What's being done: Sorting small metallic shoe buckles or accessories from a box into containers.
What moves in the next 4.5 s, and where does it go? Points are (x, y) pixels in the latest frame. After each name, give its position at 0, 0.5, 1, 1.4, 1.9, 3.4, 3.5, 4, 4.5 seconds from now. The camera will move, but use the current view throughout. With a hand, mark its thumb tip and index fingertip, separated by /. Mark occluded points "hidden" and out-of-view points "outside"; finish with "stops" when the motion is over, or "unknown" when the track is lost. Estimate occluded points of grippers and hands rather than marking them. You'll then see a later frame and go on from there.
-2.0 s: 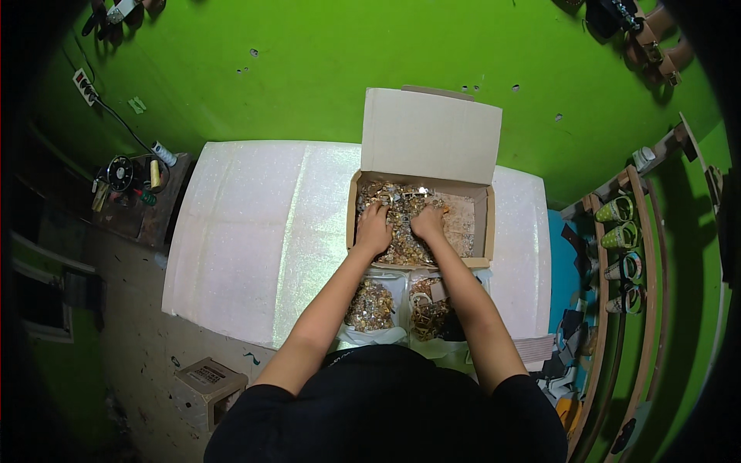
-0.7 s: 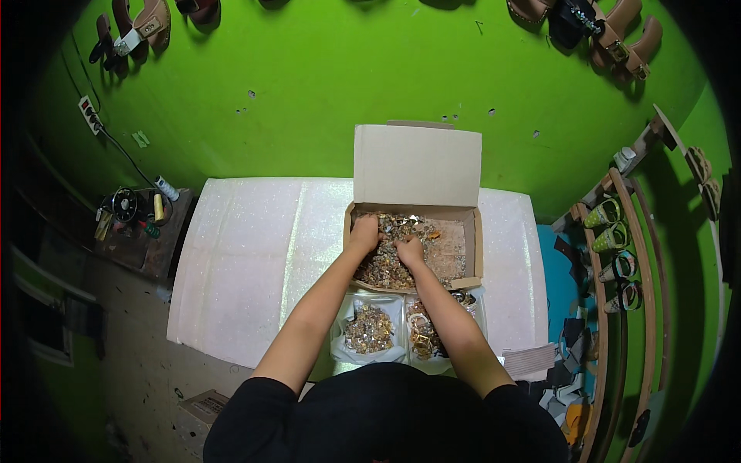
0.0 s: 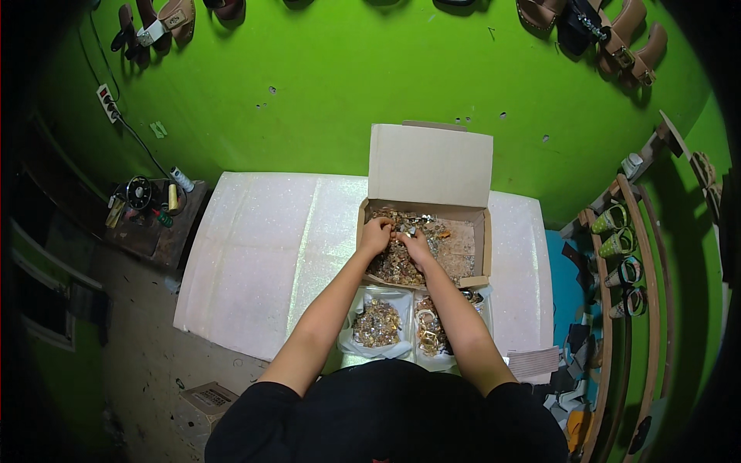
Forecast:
tangled bunch of metal buckles: (408, 231) (426, 230) (450, 196) (445, 207) (422, 238) (399, 240) (401, 240) (402, 244) (399, 247)
small dark metal piece: hidden hidden hidden hidden hidden hidden hidden (420, 210) (435, 239)
left hand: (390, 224)/(390, 222) (387, 224)/(392, 223) (401, 225)/(404, 222) (393, 199)/(410, 199) (410, 211)/(430, 219) (378, 226)/(394, 219) (388, 228)/(403, 224) stops
right hand: (398, 233)/(402, 232) (427, 219)/(426, 224) (452, 186)/(452, 192) (444, 196)/(444, 201) (414, 236)/(416, 233) (418, 247)/(417, 231) (418, 239)/(419, 223) (427, 206)/(424, 189) (442, 233)/(440, 213)

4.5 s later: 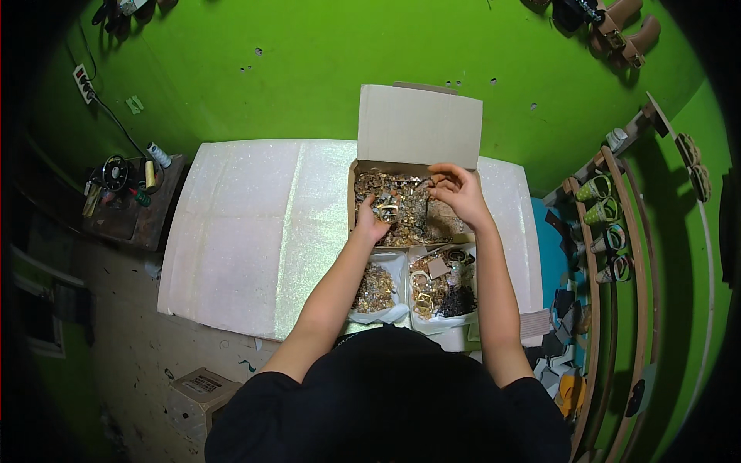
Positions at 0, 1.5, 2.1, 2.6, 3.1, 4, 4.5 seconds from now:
gold buckle: (388, 214) (397, 210) (397, 209) (411, 204) (414, 209) (417, 221) (441, 266)
small dark metal piece: (427, 196) (432, 250) hidden hidden hidden hidden hidden
right hand: (434, 190)/(432, 170) (437, 254)/(441, 245) (403, 209)/(405, 206) (408, 204)/(411, 197) (412, 206)/(407, 203) (418, 220)/(416, 207) (449, 261)/(444, 260)

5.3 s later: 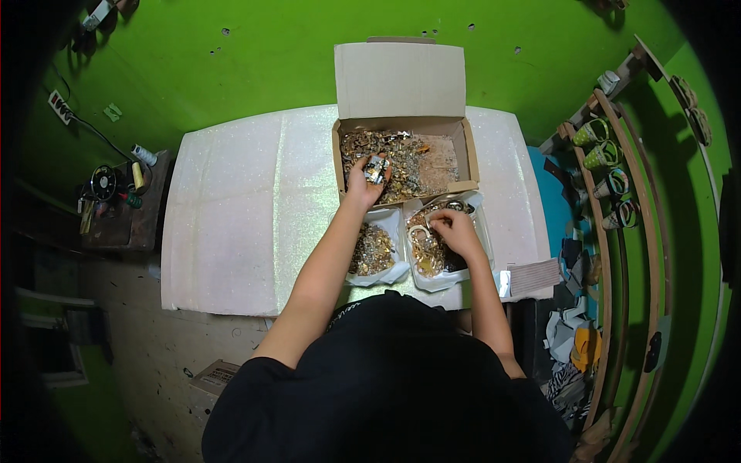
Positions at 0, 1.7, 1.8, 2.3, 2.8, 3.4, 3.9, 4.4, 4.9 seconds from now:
small dark metal piece: hidden hidden hidden hidden (399, 159) (471, 248) hidden hidden hidden
small dark metal piece: hidden hidden hidden hidden hidden hidden hidden (394, 170) (400, 145)
right hand: (435, 224)/(435, 220) (388, 169)/(388, 162) (386, 177)/(390, 173) (385, 174)/(389, 176) (406, 161)/(402, 152) (472, 245)/(473, 241) (417, 194)/(418, 186) (401, 177)/(400, 166) (405, 145)/(400, 134)

